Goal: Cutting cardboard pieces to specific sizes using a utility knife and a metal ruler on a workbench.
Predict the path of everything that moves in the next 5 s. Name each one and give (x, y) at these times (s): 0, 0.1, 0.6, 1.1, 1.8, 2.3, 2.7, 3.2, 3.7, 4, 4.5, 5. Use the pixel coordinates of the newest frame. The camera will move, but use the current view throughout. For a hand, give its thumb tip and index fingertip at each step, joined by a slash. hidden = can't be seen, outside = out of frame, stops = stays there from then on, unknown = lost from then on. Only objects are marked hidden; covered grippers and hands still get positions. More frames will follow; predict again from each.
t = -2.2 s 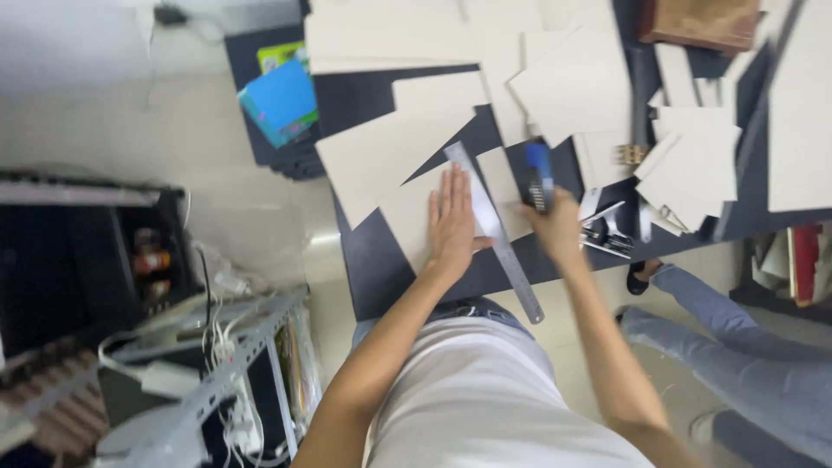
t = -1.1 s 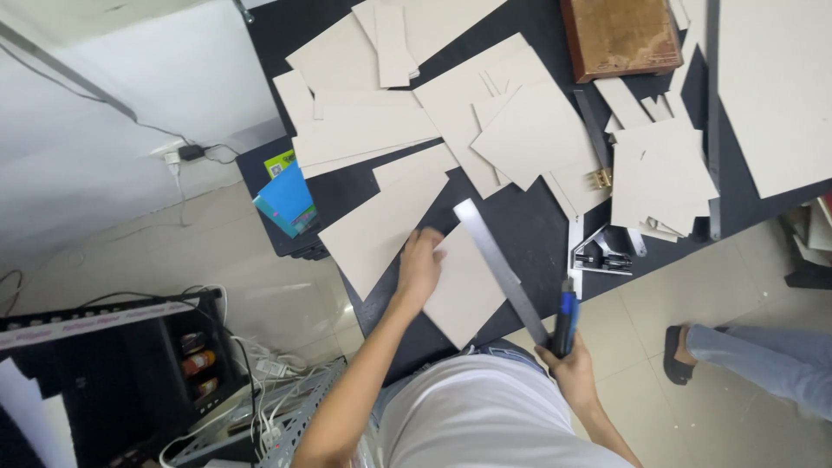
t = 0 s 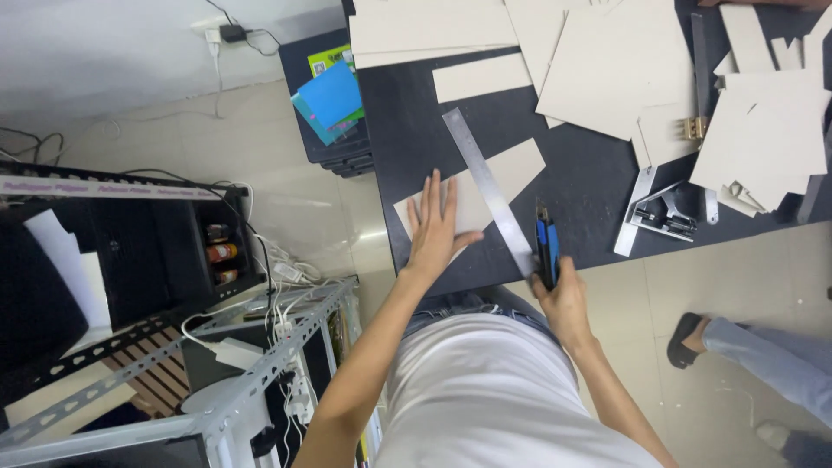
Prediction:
blue and black utility knife: (546, 247) (545, 243) (520, 228) (520, 230) (519, 224) (518, 222) (504, 172) (527, 235) (496, 179) (541, 257) (500, 189) (538, 122)
left hand: (482, 239)/(457, 180) (490, 226)/(471, 172) (498, 220)/(479, 178) (492, 220)/(476, 169) stops
right hand: (534, 276)/(545, 264) (537, 272)/(547, 263) (528, 258)/(522, 224) (535, 262)/(528, 230) (536, 265)/(523, 228) (538, 265)/(524, 227) (524, 209)/(513, 173) (552, 264)/(532, 233) (518, 222)/(505, 185) (559, 275)/(540, 244) (521, 232)/(508, 196) (523, 166)/(548, 151)

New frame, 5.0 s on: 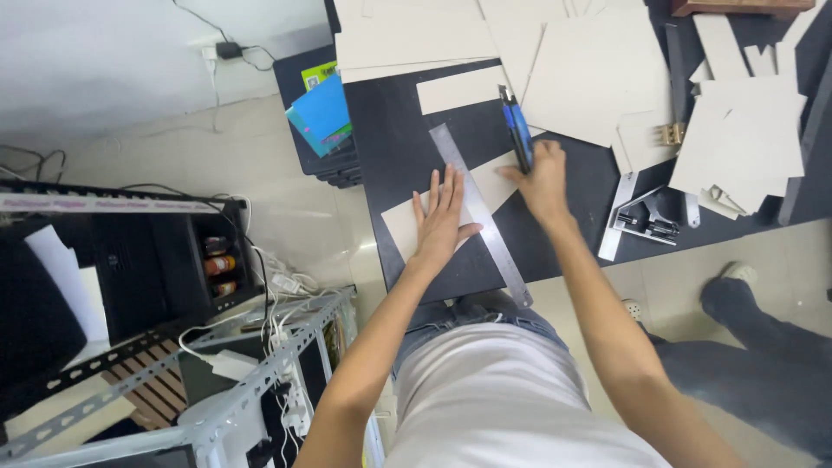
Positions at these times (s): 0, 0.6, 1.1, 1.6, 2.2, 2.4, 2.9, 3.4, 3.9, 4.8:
blue and black utility knife: (517, 130) (772, 182) (521, 232) (654, 249) (613, 239) (590, 235) (569, 246) (548, 245) (558, 247) (556, 246)
metal ruler: (481, 216) (481, 216) (496, 190) (633, 203) (579, 195) (551, 199) (529, 213) (506, 216) (517, 221) (514, 222)
tapered cardboard piece: (452, 208) (431, 224) (471, 221) hidden hidden hidden hidden hidden hidden hidden
tapered cardboard offcut: (501, 178) (729, 140) (729, 140) hidden hidden hidden hidden hidden hidden hidden
cardboard strip: hidden hidden hidden hidden (385, 78) (408, 136) (427, 176) stops
left hand: (480, 227)/(460, 173) (458, 260)/(437, 200) (483, 258)/(471, 207) (538, 88)/(528, 13) (391, 111)/(377, 79) (405, 167)/(390, 137) (445, 232)/(434, 204) (452, 229)/(446, 206) (373, 195)/(352, 188) (361, 206)/(355, 199)
right hand: (505, 173)/(528, 158) (686, 188)/(731, 191) (516, 270)/(531, 247) (603, 276)/(619, 268) (570, 272)/(583, 257) (553, 270)/(565, 254) (530, 285)/(543, 269) (519, 286)/(529, 269) stops

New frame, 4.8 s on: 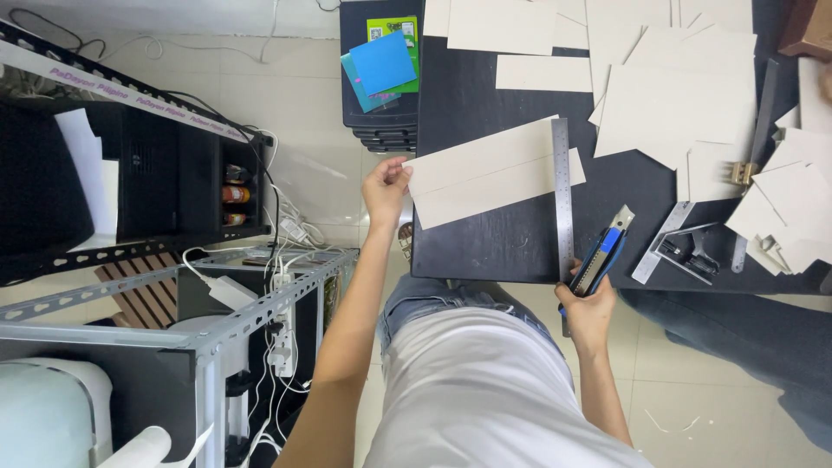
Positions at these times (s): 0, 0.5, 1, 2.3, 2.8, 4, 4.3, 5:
blue and black utility knife: (601, 255) (599, 255) (598, 255) (531, 219) (534, 226) (530, 217) stops
metal ruler: (564, 221) (562, 222) (563, 221) (500, 186) (502, 196) stops
left hand: (410, 167)/(405, 159) (411, 166)/(406, 157) (411, 168)/(406, 158) (505, 188)/(494, 147) (506, 198)/(491, 146) (512, 203)/(494, 143) stops
right hand: (558, 288)/(572, 274) (556, 290)/(570, 276) (555, 291)/(569, 276) (523, 254)/(536, 243) (538, 256)/(541, 221) (543, 263)/(537, 223) (543, 263)/(537, 223) (547, 254)/(538, 216)

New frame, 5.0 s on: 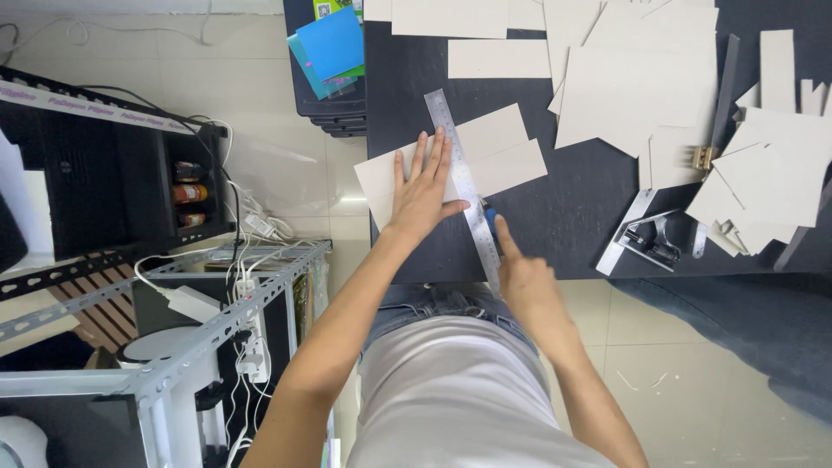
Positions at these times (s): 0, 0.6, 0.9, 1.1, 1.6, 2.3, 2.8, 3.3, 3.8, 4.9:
blue and black utility knife: (491, 218) (469, 167) (490, 187) (462, 143) (496, 172) (491, 181) (484, 220) (454, 142) (498, 242) (577, 69)
cardboard strip: (441, 149) (441, 149) (441, 149) (441, 149) (441, 149) (441, 149) (441, 149) (441, 149) (441, 149) (407, 159)
left hand: (469, 206)/(450, 140) (465, 205)/(448, 139) (465, 208)/(448, 141) (464, 208)/(447, 139) (464, 206)/(448, 142) (466, 207)/(448, 142) (467, 206)/(449, 141) (466, 206)/(449, 141) (467, 206)/(450, 143) (394, 175)/(364, 151)
right hand: (508, 262)/(498, 221) (487, 212)/(478, 174) (503, 215)/(494, 182) (480, 178)/(468, 142) (506, 207)/(496, 168) (503, 211)/(495, 177) (500, 253)/(489, 214) (469, 176)/(461, 138) (517, 276)/(503, 241) (525, 131)/(555, 111)

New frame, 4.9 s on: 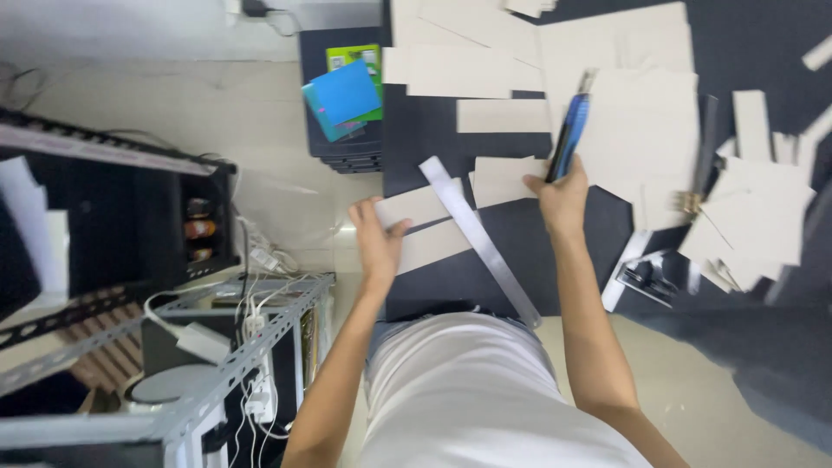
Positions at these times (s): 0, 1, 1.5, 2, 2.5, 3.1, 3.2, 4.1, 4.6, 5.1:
blue and black utility knife: (571, 127) (497, 258) (489, 261) (614, 245) (696, 247) (651, 234) (660, 236) (660, 235) (647, 231) (552, 278)
metal ruler: (480, 242) (464, 228) (465, 227) (575, 205) (651, 194) (598, 194) (610, 189) (614, 186) (597, 185) (504, 250)
cardboard strip: (419, 205) (442, 263) (454, 277) (466, 267) hidden hidden hidden hidden hidden hidden
cardboard strip: (434, 244) (434, 244) (434, 244) (490, 244) hidden hidden hidden hidden hidden hidden
short cardboard strip: hidden hidden hidden hidden hidden (453, 102) (472, 97) (470, 63) (451, 133) (477, 233)
left hand: (407, 221)/(379, 200) (428, 277)/(413, 245) (440, 288)/(430, 264) (454, 290)/(444, 257) (553, 139)/(551, 72) (443, 107)/(462, 107) (450, 108)/(481, 112) (468, 84)/(466, 36) (458, 162)/(455, 103) (488, 253)/(484, 205)
right hand: (526, 180)/(553, 162) (504, 296)/(521, 275) (504, 292)/(513, 277) (574, 261)/(584, 260) (620, 238)/(636, 251) (585, 237)/(601, 247) (593, 234)/(609, 245) (593, 231)/(609, 240) (581, 232)/(595, 242) (526, 295)/(540, 293)

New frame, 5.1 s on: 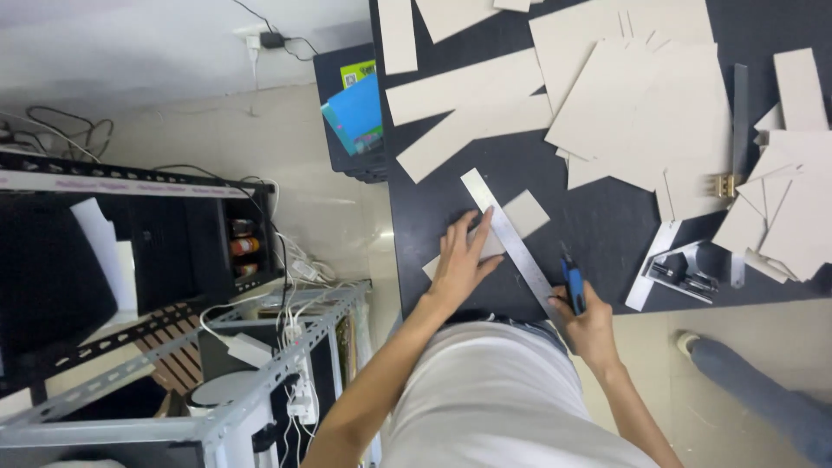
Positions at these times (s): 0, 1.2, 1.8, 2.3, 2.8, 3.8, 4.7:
blue and black utility knife: (572, 281) (566, 288) (639, 332) (688, 361) (675, 321) (651, 293) (596, 301)
metal ruler: (517, 255) (516, 247) (548, 284) (606, 271) (582, 233) (573, 217) (553, 209)
long cardboard strip: (464, 130) (476, 130) (486, 201) (480, 202) (481, 199) stops
left hand: (501, 259)/(491, 211) (466, 165)/(461, 136) (455, 229)/(464, 206) (479, 240)/(473, 209) (520, 239)/(506, 194) (513, 249)/(503, 203) (512, 249)/(504, 203)
right hand: (545, 300)/(560, 298) (554, 322)/(573, 309) (582, 344)/(604, 340) (628, 348)/(651, 357) (610, 312)/(636, 317) (608, 299)/(624, 301) (596, 303)/(602, 302)

